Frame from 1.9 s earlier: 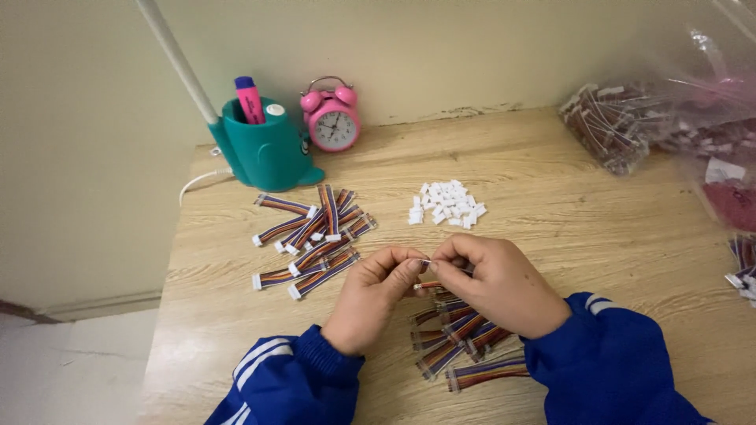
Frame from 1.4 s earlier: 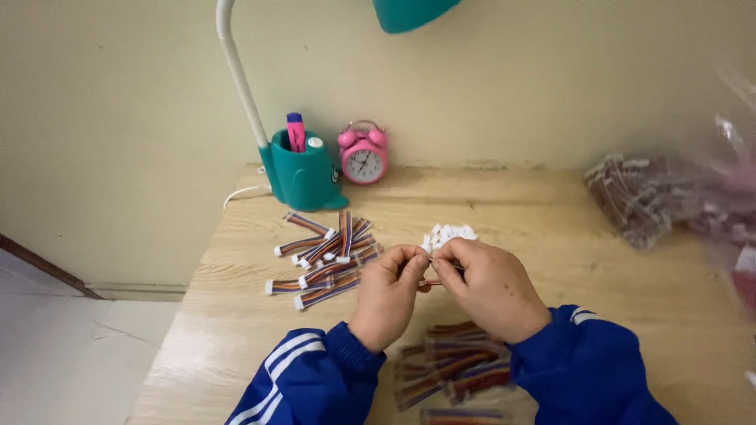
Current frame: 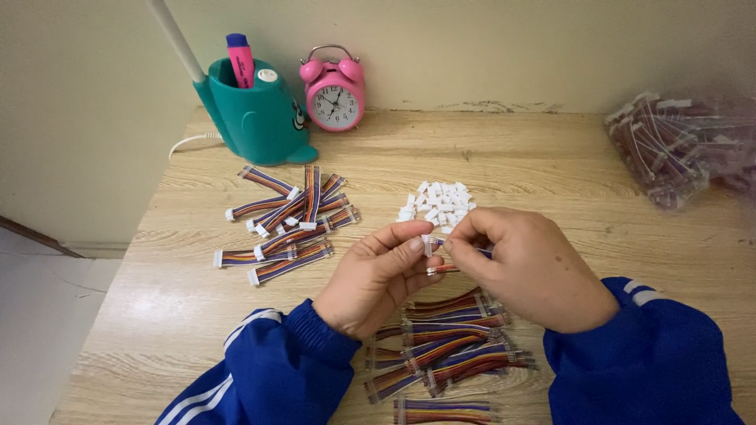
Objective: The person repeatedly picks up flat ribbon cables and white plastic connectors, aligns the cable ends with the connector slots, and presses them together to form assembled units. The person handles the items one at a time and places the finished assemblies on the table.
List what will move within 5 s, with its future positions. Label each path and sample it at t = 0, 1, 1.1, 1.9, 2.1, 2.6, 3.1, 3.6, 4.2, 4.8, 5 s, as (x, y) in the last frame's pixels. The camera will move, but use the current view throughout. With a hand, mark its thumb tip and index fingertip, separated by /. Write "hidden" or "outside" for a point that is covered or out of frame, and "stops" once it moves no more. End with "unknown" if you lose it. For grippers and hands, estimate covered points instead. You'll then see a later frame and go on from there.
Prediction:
left hand: (420, 247)/(427, 229) (423, 246)/(424, 235) (422, 246)/(424, 235) (421, 247)/(422, 236) (423, 246)/(428, 239) (426, 254)/(427, 245) (422, 259)/(421, 238) (421, 258)/(420, 238) (424, 257)/(421, 239) stops
right hand: (453, 244)/(456, 257) (448, 246)/(453, 265) (448, 248)/(451, 264) (448, 251)/(448, 261) (446, 250)/(447, 263) (442, 252)/(447, 263) (439, 257)/(446, 267) (439, 252)/(444, 266) (452, 256)/(455, 269) (451, 261)/(456, 270) (449, 262)/(452, 272)

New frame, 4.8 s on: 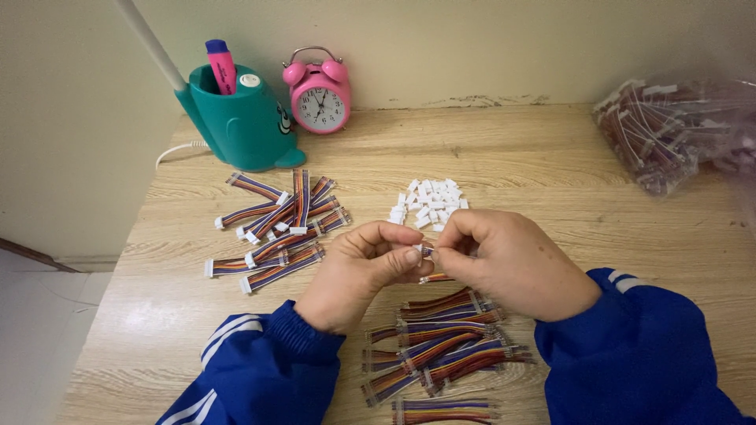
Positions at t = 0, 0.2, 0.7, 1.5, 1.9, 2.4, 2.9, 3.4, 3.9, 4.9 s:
left hand: (416, 257)/(415, 241) (414, 257)/(414, 242) (424, 253)/(420, 236) (420, 254)/(417, 236) (421, 253)/(418, 238) (412, 248)/(416, 236) (422, 249)/(422, 230) (421, 244)/(421, 232) (422, 255)/(421, 241) (410, 242)/(407, 231)
right hand: (442, 259)/(448, 267) (440, 259)/(444, 269) (437, 257)/(435, 263) (430, 260)/(438, 268) (434, 257)/(440, 268) (438, 255)/(437, 262) (428, 259)/(430, 259) (428, 256)/(431, 257) (433, 255)/(435, 263) (431, 251)/(424, 253)

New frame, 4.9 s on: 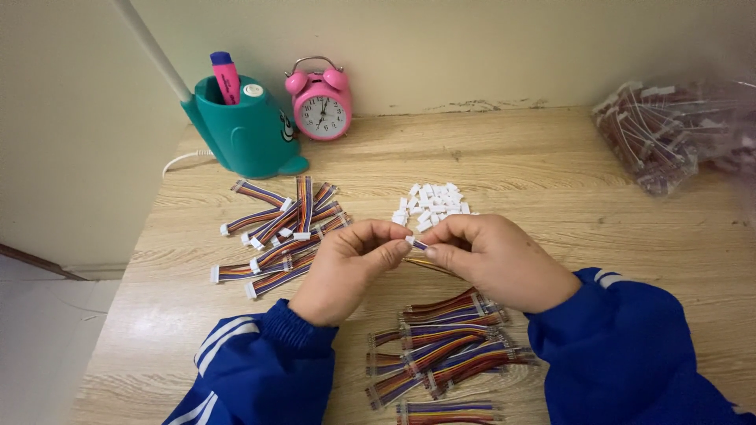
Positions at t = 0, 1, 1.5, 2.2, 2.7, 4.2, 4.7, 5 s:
multicolored ribbon cable: (430, 255) (429, 257) (429, 259) (422, 251) (426, 251) (446, 200) (451, 226) (452, 238)
white plastic connector: (410, 241) (420, 249) (420, 248) (403, 240) (407, 242) (399, 196) hidden hidden
left hand: (410, 246)/(408, 235) (418, 248)/(417, 244) (417, 247)/(420, 245) (398, 233)/(403, 230) (401, 239)/(408, 238) (347, 195)/(382, 207) (411, 237)/(418, 225) (422, 261)/(425, 258)
right hand: (431, 253)/(425, 256) (430, 250)/(430, 255) (436, 245)/(439, 255) (431, 237)/(426, 233) (430, 250)/(427, 247) (476, 203)/(471, 199) (475, 239)/(474, 191) (473, 247)/(475, 200)

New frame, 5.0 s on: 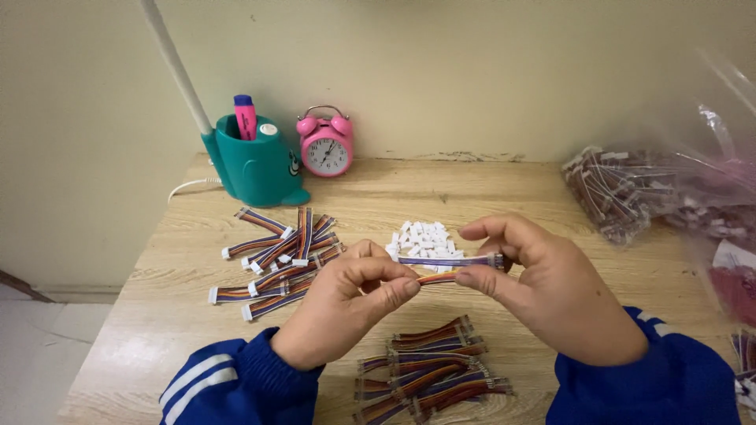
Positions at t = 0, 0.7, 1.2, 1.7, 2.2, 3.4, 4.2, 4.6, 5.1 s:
multicolored ribbon cable: (443, 268) (433, 254) (437, 252) (434, 256) (435, 253) (431, 279) (434, 282) (437, 275) (439, 271)
left hand: (416, 286)/(419, 285) (422, 278)/(424, 276) (420, 272)/(422, 275) (417, 274)/(418, 275) (417, 275)/(415, 285) (412, 279)/(412, 288) (422, 278)/(416, 288) (416, 282)/(414, 271) (412, 276)/(416, 268)
right hand: (460, 276)/(463, 236) (452, 251)/(447, 227) (446, 258)/(447, 222) (447, 242)/(442, 259) (456, 233)/(456, 254) (439, 271)/(446, 283) (436, 277)/(443, 286) (449, 271)/(449, 275) (457, 263)/(460, 273)

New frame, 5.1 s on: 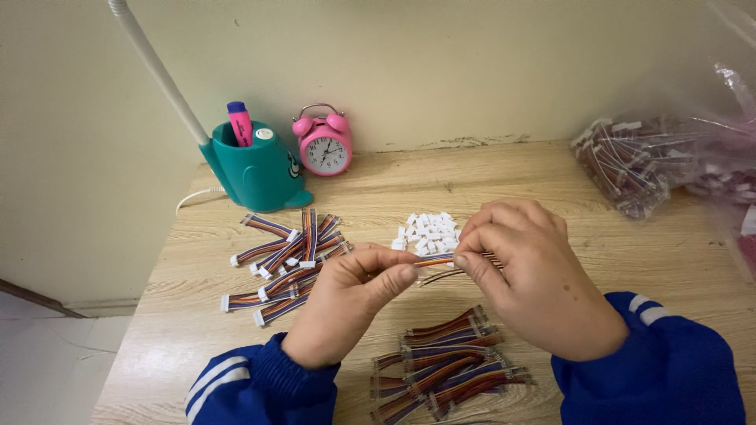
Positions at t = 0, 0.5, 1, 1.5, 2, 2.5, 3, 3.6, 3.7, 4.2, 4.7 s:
multicolored ribbon cable: (441, 266) (433, 247) (439, 245) (438, 253) (434, 270) (439, 274) (440, 275) (444, 266) (443, 267) (437, 275) (439, 280)
white plastic connector: hidden hidden hidden hidden hidden hidden hidden (416, 263) (415, 263) (412, 274) (415, 279)
left hand: (414, 273)/(417, 264) (393, 254)/(396, 260) (401, 258)/(401, 269) (404, 260)/(404, 268) (421, 274)/(418, 278) (420, 275)/(419, 278) (419, 274)/(416, 282) (414, 269)/(419, 264) (411, 268)/(419, 263) (403, 274)/(414, 267) (407, 278)/(421, 271)
right hand: (458, 257)/(462, 266) (466, 238)/(460, 200) (478, 220)/(478, 245) (467, 230)/(476, 191) (431, 273)/(430, 270) (429, 272)/(443, 280) (430, 273)/(441, 281) (438, 264)/(441, 265) (436, 265)/(444, 273) (438, 280)/(449, 289) (443, 282)/(456, 293)

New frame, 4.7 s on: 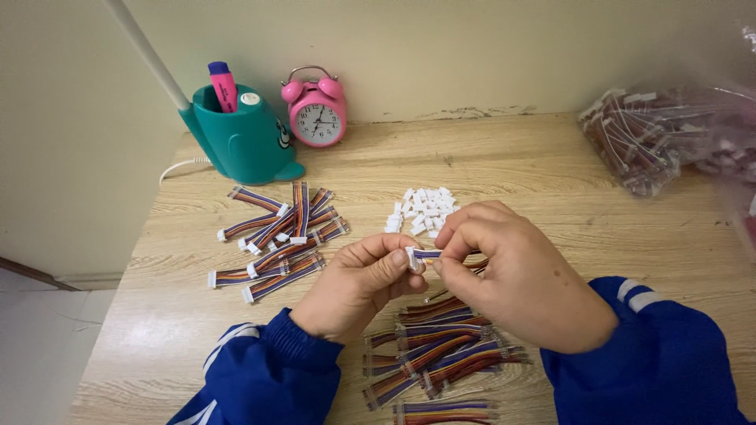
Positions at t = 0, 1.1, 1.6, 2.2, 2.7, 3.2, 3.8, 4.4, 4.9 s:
right hand: (443, 261)/(457, 274) (441, 262)/(454, 276) (439, 265)/(454, 278) (440, 266)/(456, 280) (443, 264)/(458, 276) (441, 264)/(456, 277) (442, 257)/(455, 272) (428, 265)/(440, 276) (426, 258)/(437, 267)

